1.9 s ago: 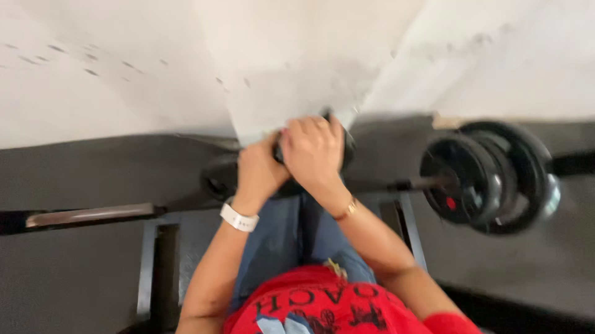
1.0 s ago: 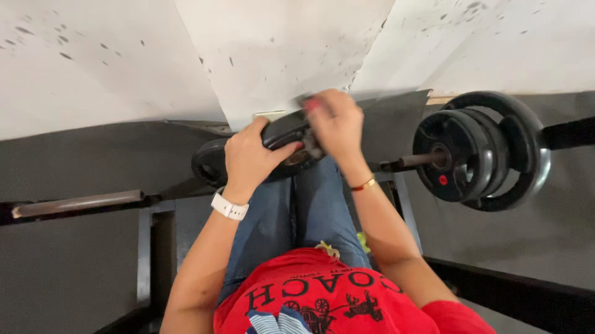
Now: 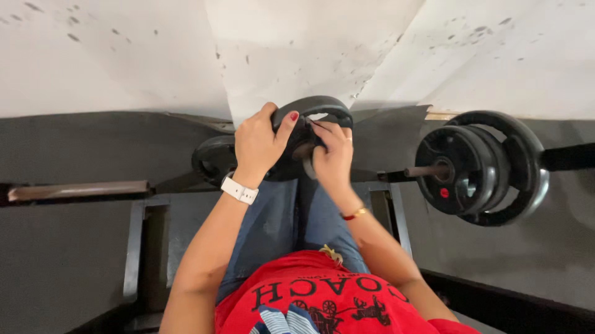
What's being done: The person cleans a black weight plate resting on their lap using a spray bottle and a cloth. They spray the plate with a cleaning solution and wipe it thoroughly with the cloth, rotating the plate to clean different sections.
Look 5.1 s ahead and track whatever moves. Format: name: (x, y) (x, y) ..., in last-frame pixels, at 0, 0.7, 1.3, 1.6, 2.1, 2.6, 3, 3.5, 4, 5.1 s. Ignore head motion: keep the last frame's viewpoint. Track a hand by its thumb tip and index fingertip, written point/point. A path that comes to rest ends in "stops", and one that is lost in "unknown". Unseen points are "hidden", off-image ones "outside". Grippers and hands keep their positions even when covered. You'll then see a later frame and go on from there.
black weight plate with red dot: (303, 137) (308, 141) (306, 145) (310, 144) (312, 142) (322, 146) (308, 137) (304, 135) (306, 144) (386, 181)
gray and black cloth: (311, 144) (305, 188) (299, 109) (349, 119) (312, 105) (352, 151) (352, 131) (312, 148) (334, 120) (407, 223)
left hand: (297, 117)/(277, 122) (302, 119)/(281, 125) (299, 131)/(282, 130) (305, 131)/(285, 129) (302, 137)/(286, 132) (324, 149)/(294, 135) (311, 137)/(283, 129) (301, 122)/(274, 119) (308, 135)/(281, 123) (378, 155)/(366, 139)
right hand: (322, 145)/(310, 125) (312, 178)/(305, 157) (292, 109)/(305, 115) (359, 107)/(354, 119) (294, 118)/(305, 123) (365, 111)/(354, 119) (339, 146)/(360, 136) (311, 164)/(311, 140) (336, 97)/(333, 106) (420, 207)/(433, 197)

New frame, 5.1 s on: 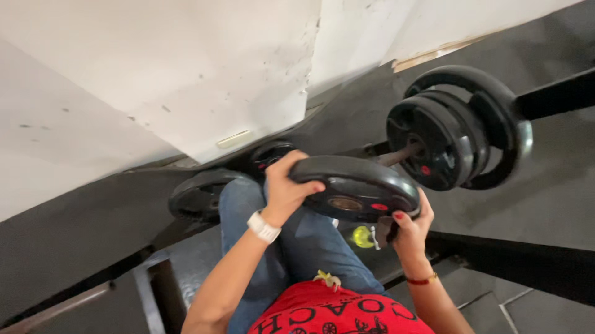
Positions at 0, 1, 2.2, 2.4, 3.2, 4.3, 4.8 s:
black weight plate with red dot: (353, 189) (400, 155) (414, 153) stops
black weight plate with red dot: (272, 154) (272, 154) (272, 154) (272, 154) (276, 156) (269, 146) (240, 218)
gray and black cloth: (388, 229) (402, 199) (356, 223) (324, 176) (266, 167) (277, 152) (277, 266)
left hand: (324, 187)/(309, 166) (387, 118)/(376, 108) (212, 200)/(213, 199) (221, 204)/(215, 189) (238, 201)/(221, 180) (224, 202)/(209, 185) (142, 263)/(167, 224)
right hand: (395, 210)/(408, 188) (417, 181)/(439, 188) (353, 216)/(353, 214) (324, 182)/(323, 172) (266, 154)/(266, 150) (277, 157)/(285, 152) (286, 262)/(281, 253)

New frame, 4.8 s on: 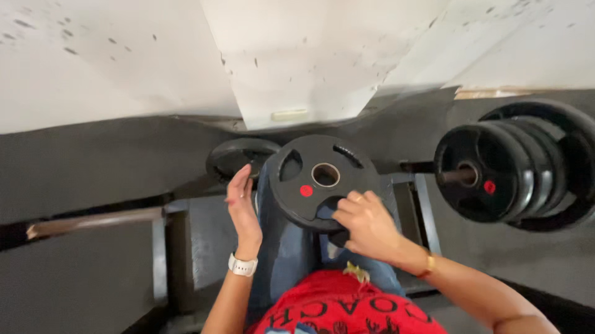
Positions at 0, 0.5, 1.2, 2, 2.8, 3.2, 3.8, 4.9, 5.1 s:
black weight plate with red dot: (324, 181) (339, 187) (342, 191) (331, 193) stops
gray and black cloth: (338, 238) (397, 233) (400, 241) (492, 267) (366, 206) (367, 199) (365, 194) (363, 191) (365, 212)
yellow spray bottle: hidden hidden (391, 244) (395, 259) (346, 330) (342, 332) outside (236, 271) (239, 257)
left hand: (227, 199)/(248, 172) (299, 187)/(294, 166) (295, 193)/(303, 179) (440, 255)/(459, 230) (365, 272)/(356, 246) (361, 273)/(348, 246) (358, 275)/(352, 250) (236, 252)/(225, 259) (241, 245)/(232, 246)
right hand: (347, 236)/(346, 226) (388, 230)/(391, 217) (394, 244)/(402, 243) (482, 263)/(483, 239) (404, 179)/(362, 174) (414, 165)/(376, 160) (422, 162)/(376, 156) (365, 211)/(357, 191) (372, 226)/(361, 207)

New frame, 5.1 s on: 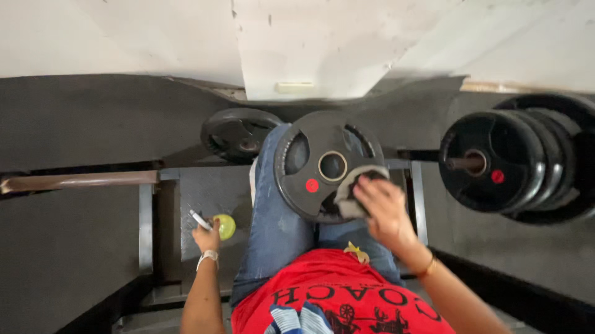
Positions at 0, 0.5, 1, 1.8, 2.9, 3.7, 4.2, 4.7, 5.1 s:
gray and black cloth: (359, 191) (375, 162) (362, 143) (273, 173) (314, 133) (304, 212) (302, 150) (314, 114) (297, 202)
yellow spray bottle: (219, 225) (230, 192) (231, 191) (219, 201) stops
left hand: (220, 215)/(211, 216) (232, 193)/(221, 194) (235, 195)/(220, 195) (232, 214)/(226, 215) (279, 117)/(287, 112) (279, 122)/(284, 123) (277, 121)/(280, 123) (276, 121)/(283, 123) (274, 120)/(284, 120)
right hand: (364, 206)/(355, 185) (378, 185)/(369, 168) (369, 158)/(364, 137) (276, 177)/(266, 160) (320, 154)/(308, 136) (314, 220)/(296, 207) (310, 165)/(301, 147) (319, 127)/(313, 107) (313, 212)/(297, 193)

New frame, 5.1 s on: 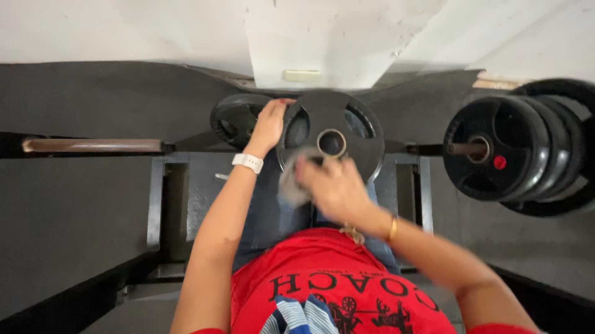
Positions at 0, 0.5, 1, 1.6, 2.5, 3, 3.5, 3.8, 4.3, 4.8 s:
black weight plate with red dot: (331, 143) (331, 143) (331, 143) (334, 143) (331, 151) (351, 152) (340, 146) stops
gray and black cloth: (299, 176) (300, 161) (334, 167) (384, 166) (305, 118) (307, 106) (335, 89) (386, 145) (367, 99) (383, 128)
left hand: (283, 98)/(293, 100) (282, 100)/(291, 102) (285, 99)/(293, 101) (288, 98)/(295, 99) (318, 175)/(336, 166) (356, 203)/(360, 200) (351, 196)/(350, 195) (352, 201)/(355, 190) (356, 208)/(364, 182) (353, 214)/(361, 182)
right hand: (314, 188)/(300, 168) (305, 174)/(298, 153) (337, 189)/(335, 160) (385, 185)/(388, 167) (309, 114)/(302, 108) (310, 115)/(314, 110) (334, 95)/(343, 93) (383, 163)/(387, 139) (373, 108)/(372, 91) (383, 134)/(392, 121)

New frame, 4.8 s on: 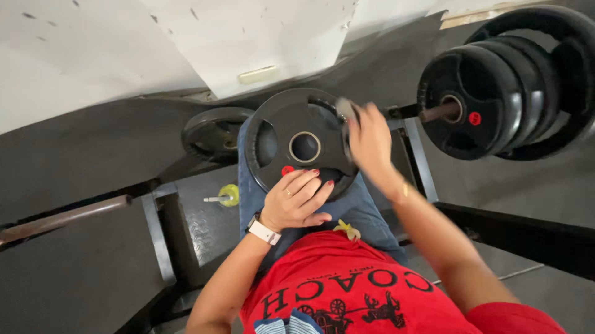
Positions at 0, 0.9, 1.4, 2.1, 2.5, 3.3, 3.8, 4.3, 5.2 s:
gray and black cloth: (347, 115) (314, 99) (318, 103) (339, 122) (239, 155) (302, 200) (317, 161) (346, 148) (283, 81)
left hand: (332, 222)/(333, 187) (322, 213)/(319, 188) (322, 208)/(318, 183) (325, 217)/(324, 185) (314, 233)/(312, 205) (274, 112)/(259, 91) (272, 114)/(260, 102) (272, 110)/(262, 102) (234, 111)/(222, 82)
right hand: (348, 121)/(353, 105) (320, 116)/(306, 86) (323, 115)/(320, 89) (338, 120)/(349, 110) (238, 159)/(243, 151) (312, 214)/(289, 197) (323, 176)/(305, 157) (355, 153)/(339, 131) (285, 86)/(284, 80)

